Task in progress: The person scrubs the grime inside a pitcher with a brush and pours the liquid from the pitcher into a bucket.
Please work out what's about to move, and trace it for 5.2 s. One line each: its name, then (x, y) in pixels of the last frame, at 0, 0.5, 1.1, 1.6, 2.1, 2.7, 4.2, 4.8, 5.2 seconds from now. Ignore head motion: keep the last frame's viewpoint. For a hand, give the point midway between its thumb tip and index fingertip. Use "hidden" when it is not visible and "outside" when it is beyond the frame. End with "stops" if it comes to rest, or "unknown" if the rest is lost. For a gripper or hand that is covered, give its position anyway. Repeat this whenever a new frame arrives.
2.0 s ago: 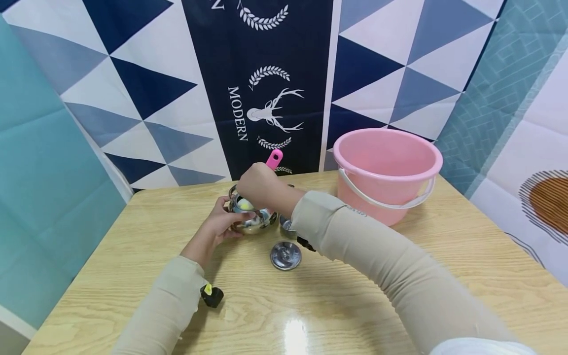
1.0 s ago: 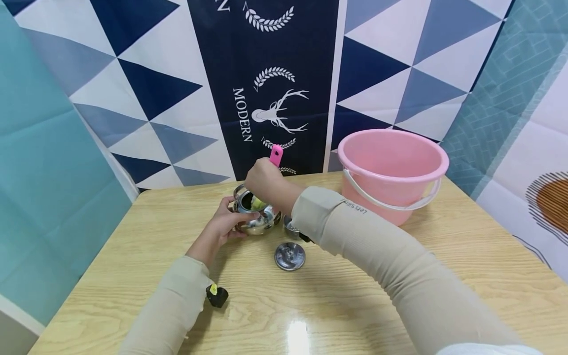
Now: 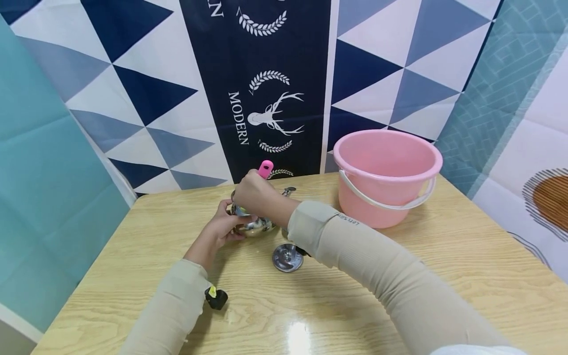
pink-handled yellow sponge brush: (254, 188) (266, 185) (269, 184) (262, 186) (268, 182) (272, 181) (268, 181) (272, 180) (273, 185)
right hand: (259, 204) (279, 198) (282, 205) (266, 202) (271, 191) (280, 191) (275, 189) (280, 192) (276, 201)

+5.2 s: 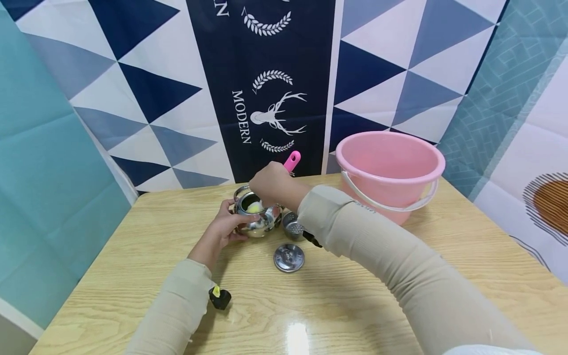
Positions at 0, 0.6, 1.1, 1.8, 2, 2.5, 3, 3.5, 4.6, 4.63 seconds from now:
pink-handled yellow sponge brush: (274, 183) (269, 181) (277, 180) (267, 185) (263, 184) (270, 182) (274, 184) (279, 184) stops
right hand: (278, 199) (275, 193) (282, 189) (271, 197) (267, 196) (276, 196) (282, 206) stops

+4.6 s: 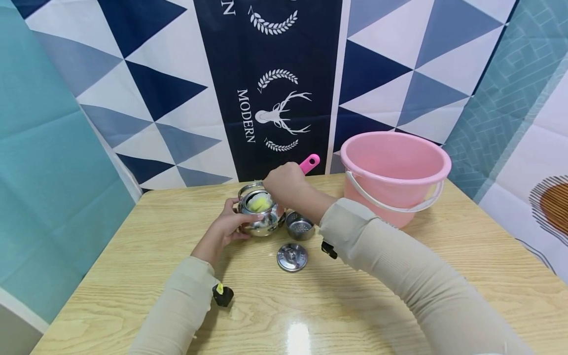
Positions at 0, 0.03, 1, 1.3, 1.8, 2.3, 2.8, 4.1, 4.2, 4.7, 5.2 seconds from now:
pink-handled yellow sponge brush: (287, 182) (287, 182) (288, 180) (289, 177) (291, 176) (295, 176) (300, 177) (315, 202) (316, 205) (315, 211) (317, 214)
right hand: (289, 205) (289, 205) (290, 188) (290, 186) (293, 185) (297, 185) (306, 185) (319, 207) (320, 210) (318, 217) (321, 220)

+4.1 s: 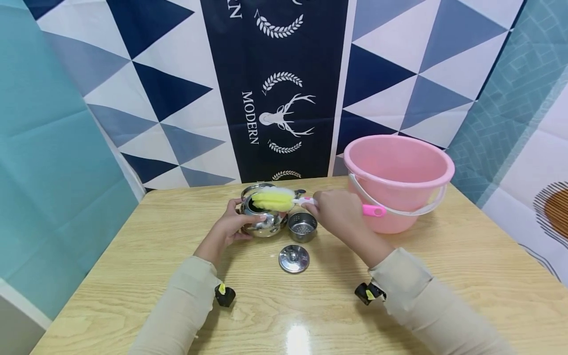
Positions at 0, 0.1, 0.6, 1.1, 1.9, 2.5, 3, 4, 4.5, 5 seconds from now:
pink-handled yellow sponge brush: (319, 204) (319, 207) (318, 212) (321, 215) (335, 217) (359, 223) (365, 230) (366, 240) (367, 241) (373, 240)
right hand: (322, 209) (323, 211) (321, 219) (324, 222) (342, 224) (372, 234) (377, 239) (379, 245) (381, 244) (362, 237)

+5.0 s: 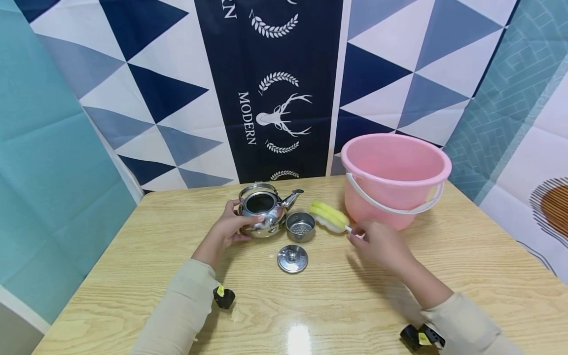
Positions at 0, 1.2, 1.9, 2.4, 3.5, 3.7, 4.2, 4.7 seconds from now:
stainless steel pitcher (teapot): (262, 212) (262, 212) (261, 211) (261, 211) (262, 202) (262, 199) (264, 191) (273, 182)
left hand: (261, 209) (248, 201) (259, 207) (260, 208) (260, 198) (260, 195) (261, 186) (267, 177)
right hand: (360, 237) (308, 196) (290, 203) (287, 208) (290, 193) (293, 187) (293, 181) (304, 173)

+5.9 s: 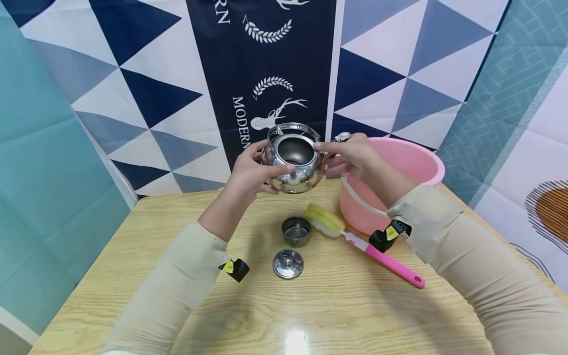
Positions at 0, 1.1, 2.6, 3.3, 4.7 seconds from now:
stainless steel pitcher (teapot): (295, 160) (324, 134) (352, 124) (360, 120) (369, 121)
left hand: (290, 153) (324, 129) (353, 119) (362, 116) (370, 122)
right hand: (331, 147) (360, 129) (384, 126) (392, 131) (397, 136)

